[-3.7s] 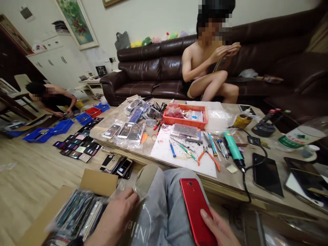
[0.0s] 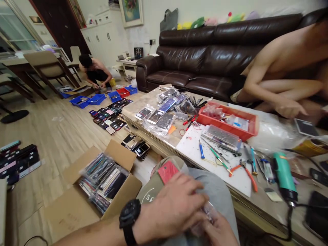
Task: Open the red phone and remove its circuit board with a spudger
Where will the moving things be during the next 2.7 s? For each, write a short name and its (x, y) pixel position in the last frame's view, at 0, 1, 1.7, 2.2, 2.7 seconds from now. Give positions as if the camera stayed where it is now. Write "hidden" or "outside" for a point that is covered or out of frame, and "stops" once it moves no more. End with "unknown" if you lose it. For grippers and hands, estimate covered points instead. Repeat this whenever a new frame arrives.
red phone: (174, 180) hidden hidden (181, 187) (183, 185)
clear plastic bag: (205, 213) hidden hidden (183, 177) (185, 176)

